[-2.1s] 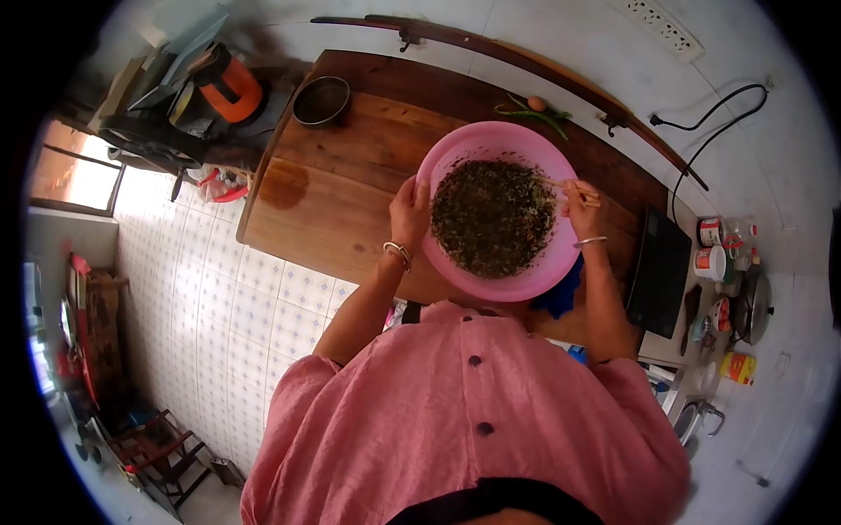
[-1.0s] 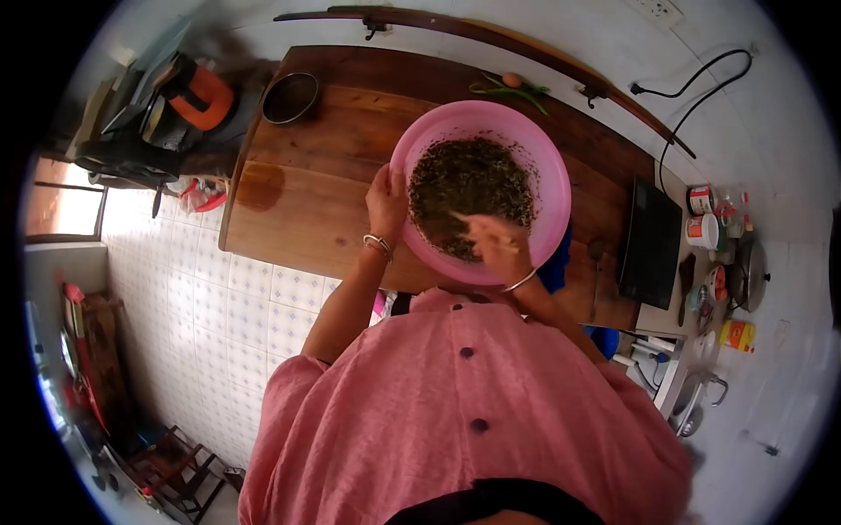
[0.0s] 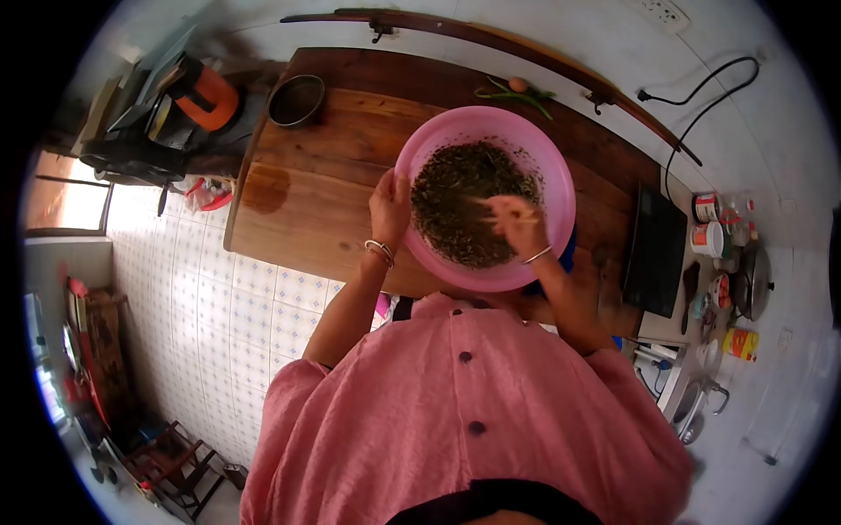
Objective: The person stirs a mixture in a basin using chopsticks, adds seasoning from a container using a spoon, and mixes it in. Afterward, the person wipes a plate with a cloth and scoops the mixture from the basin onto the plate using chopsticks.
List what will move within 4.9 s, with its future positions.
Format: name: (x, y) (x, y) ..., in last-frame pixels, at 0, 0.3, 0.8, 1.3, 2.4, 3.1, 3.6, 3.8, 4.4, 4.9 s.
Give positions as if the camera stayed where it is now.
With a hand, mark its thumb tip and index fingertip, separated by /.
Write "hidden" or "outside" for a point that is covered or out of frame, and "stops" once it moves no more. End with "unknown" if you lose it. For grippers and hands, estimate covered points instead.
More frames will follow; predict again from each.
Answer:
pair of wooden chopsticks: (497, 210) (555, 193) (522, 225) (530, 251) (500, 277) (505, 292) (488, 266) (519, 253) (500, 248) (483, 275)
right hand: (495, 204)/(491, 204) (562, 182)/(555, 186) (527, 214)/(519, 217) (538, 238)/(530, 241) (495, 274)/(496, 272) (496, 293)/(497, 289) (486, 272)/(488, 265) (519, 244)/(515, 244) (498, 240)/(493, 243) (483, 266)/(483, 263)

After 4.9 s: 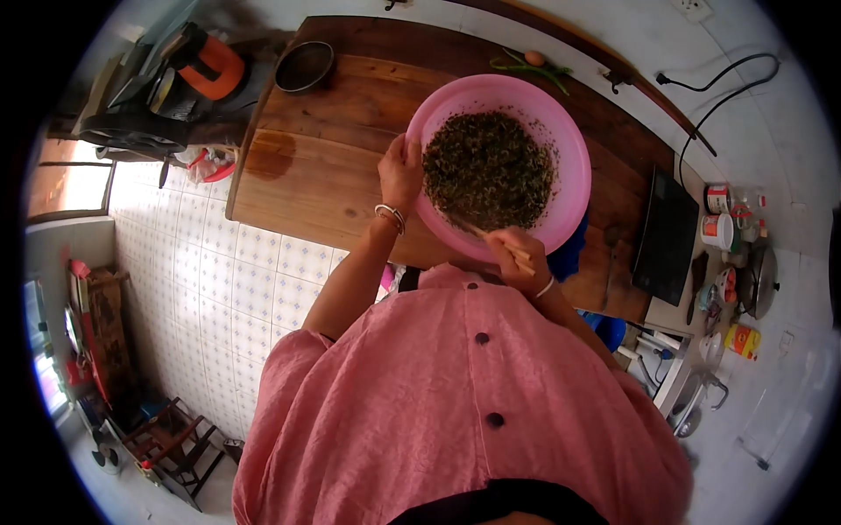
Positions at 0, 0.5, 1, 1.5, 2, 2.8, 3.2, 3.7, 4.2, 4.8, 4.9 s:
pair of wooden chopsticks: (497, 244) (567, 179) (491, 198) (493, 165) (555, 144) (585, 183) (471, 197) (533, 152) (534, 138) (493, 109) (487, 104)
right hand: (498, 235)/(497, 232) (570, 175)/(563, 178) (485, 203)/(484, 195) (487, 165)/(485, 163) (557, 140)/(553, 140) (574, 181)/(572, 180) (480, 209)/(475, 199) (540, 141)/(534, 146) (540, 123)/(532, 130) (492, 87)/(491, 103) (483, 81)/(484, 97)

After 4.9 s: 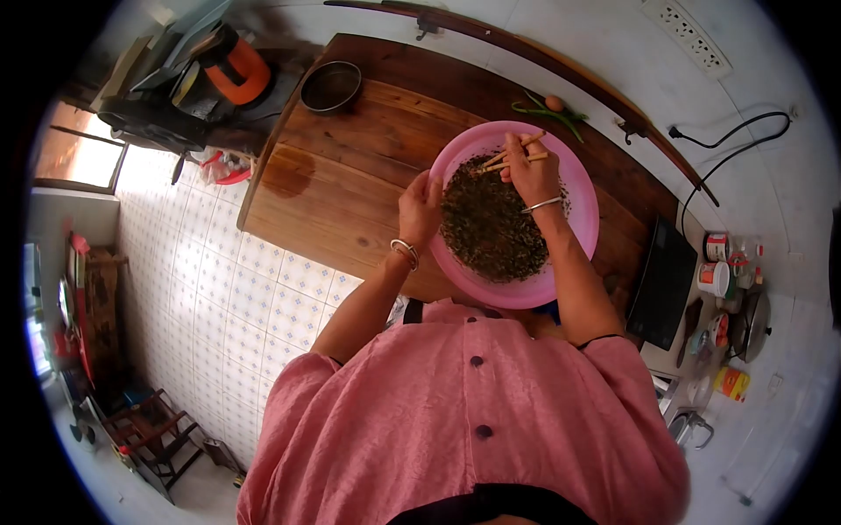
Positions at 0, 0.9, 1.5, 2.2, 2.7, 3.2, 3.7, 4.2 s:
pair of wooden chopsticks: (510, 156) (529, 130) (537, 129) (525, 122) (523, 134) (517, 136) (507, 131) (499, 135)
right hand: (509, 133)/(507, 148) (528, 108)/(524, 120) (541, 104)/(538, 118) (523, 95)/(525, 113) (527, 106)/(523, 120) (512, 115)/(513, 126) (501, 107)/(503, 121) (490, 112)/(491, 124)

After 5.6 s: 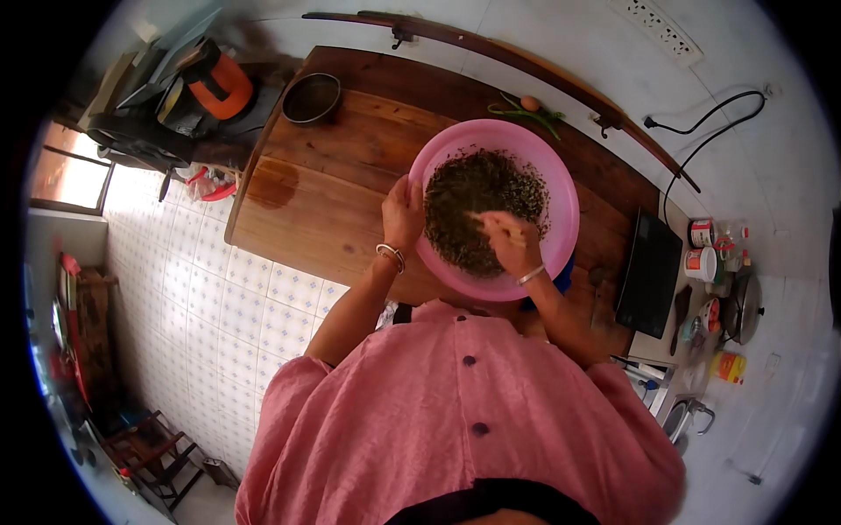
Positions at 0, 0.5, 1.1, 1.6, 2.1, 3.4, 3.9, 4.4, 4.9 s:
pair of wooden chopsticks: (491, 224) (565, 207) (542, 250) (558, 233) (545, 240) (544, 241) (546, 243) (545, 240) (523, 266)
right hand: (492, 219)/(486, 217) (565, 200)/(561, 198) (538, 243)/(533, 240) (563, 224)/(555, 227) (549, 234)/(547, 231) (556, 231)/(556, 232) (559, 232)/(559, 234) (564, 237)/(566, 248) (537, 271)/(539, 282)

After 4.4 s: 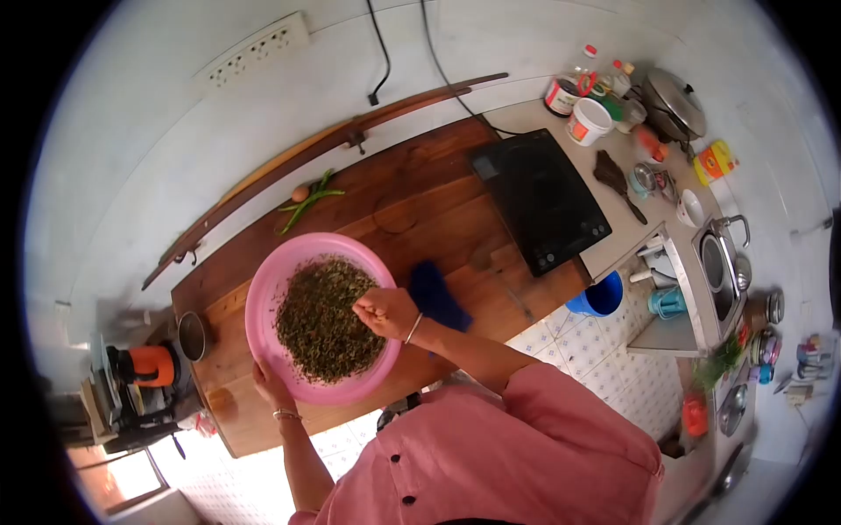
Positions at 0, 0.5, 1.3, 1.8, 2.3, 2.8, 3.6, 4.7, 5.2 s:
pair of wooden chopsticks: (365, 308) (368, 346) (389, 360) stops
white seasoning tub with orange label: (586, 125) (586, 125) (586, 125) (584, 127) (587, 123) (494, 253) (414, 376) (320, 399) (333, 371)
round white plastic lid: (593, 115) (593, 115) (593, 115) (593, 115) (598, 113) (525, 220) (441, 321) (446, 272) (447, 272)
small wooden spoon: hidden hidden hidden hidden hidden hidden hidden (314, 405) (328, 378)
left hand: (257, 355)/(260, 352) (256, 352)/(260, 346) (272, 384)/(274, 374) (340, 333)/(322, 327) (414, 263)/(407, 257) (463, 262)/(485, 235) (375, 432)/(366, 379) (287, 445)/(286, 409) (283, 404)/(299, 367)
right hand: (357, 306)/(369, 310) (359, 355)/(374, 356) (529, 241)/(525, 227) (607, 127)/(602, 133) (613, 122)/(610, 119) (551, 198)/(526, 196) (458, 293)/(457, 290) (445, 288)/(447, 283) (346, 369)/(338, 363)

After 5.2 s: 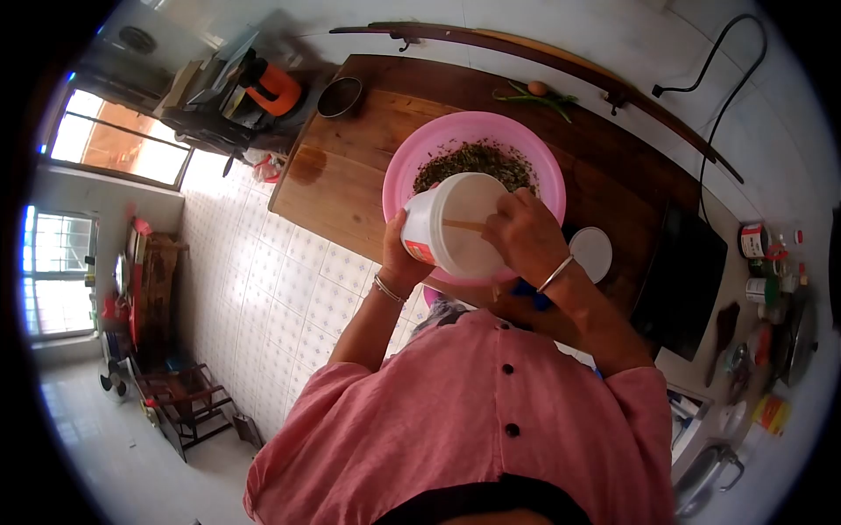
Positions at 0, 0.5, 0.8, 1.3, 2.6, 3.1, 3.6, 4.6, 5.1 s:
white seasoning tub with orange label: (453, 226) (395, 206) (401, 195) (411, 188) (325, 185) (334, 199) (346, 190) (341, 204) (323, 202)
small wooden spoon: (469, 226) (428, 205) (442, 215) (459, 193) (520, 180) (539, 168) (483, 192) (423, 172) (321, 207)
left hand: (397, 206)/(437, 195) (357, 193)/(394, 186) (359, 183)/(398, 178) (367, 183)/(407, 176) (296, 201)/(322, 177) (313, 213)/(332, 196) (325, 201)/(344, 190) (326, 219)/(334, 215) (299, 226)/(295, 218)
right hand: (491, 234)/(492, 224) (459, 220)/(453, 206) (462, 218)/(459, 216) (499, 202)/(493, 199) (563, 193)/(561, 189) (583, 184)/(581, 179) (531, 202)/(530, 199) (464, 183)/(466, 175) (354, 202)/(355, 192)

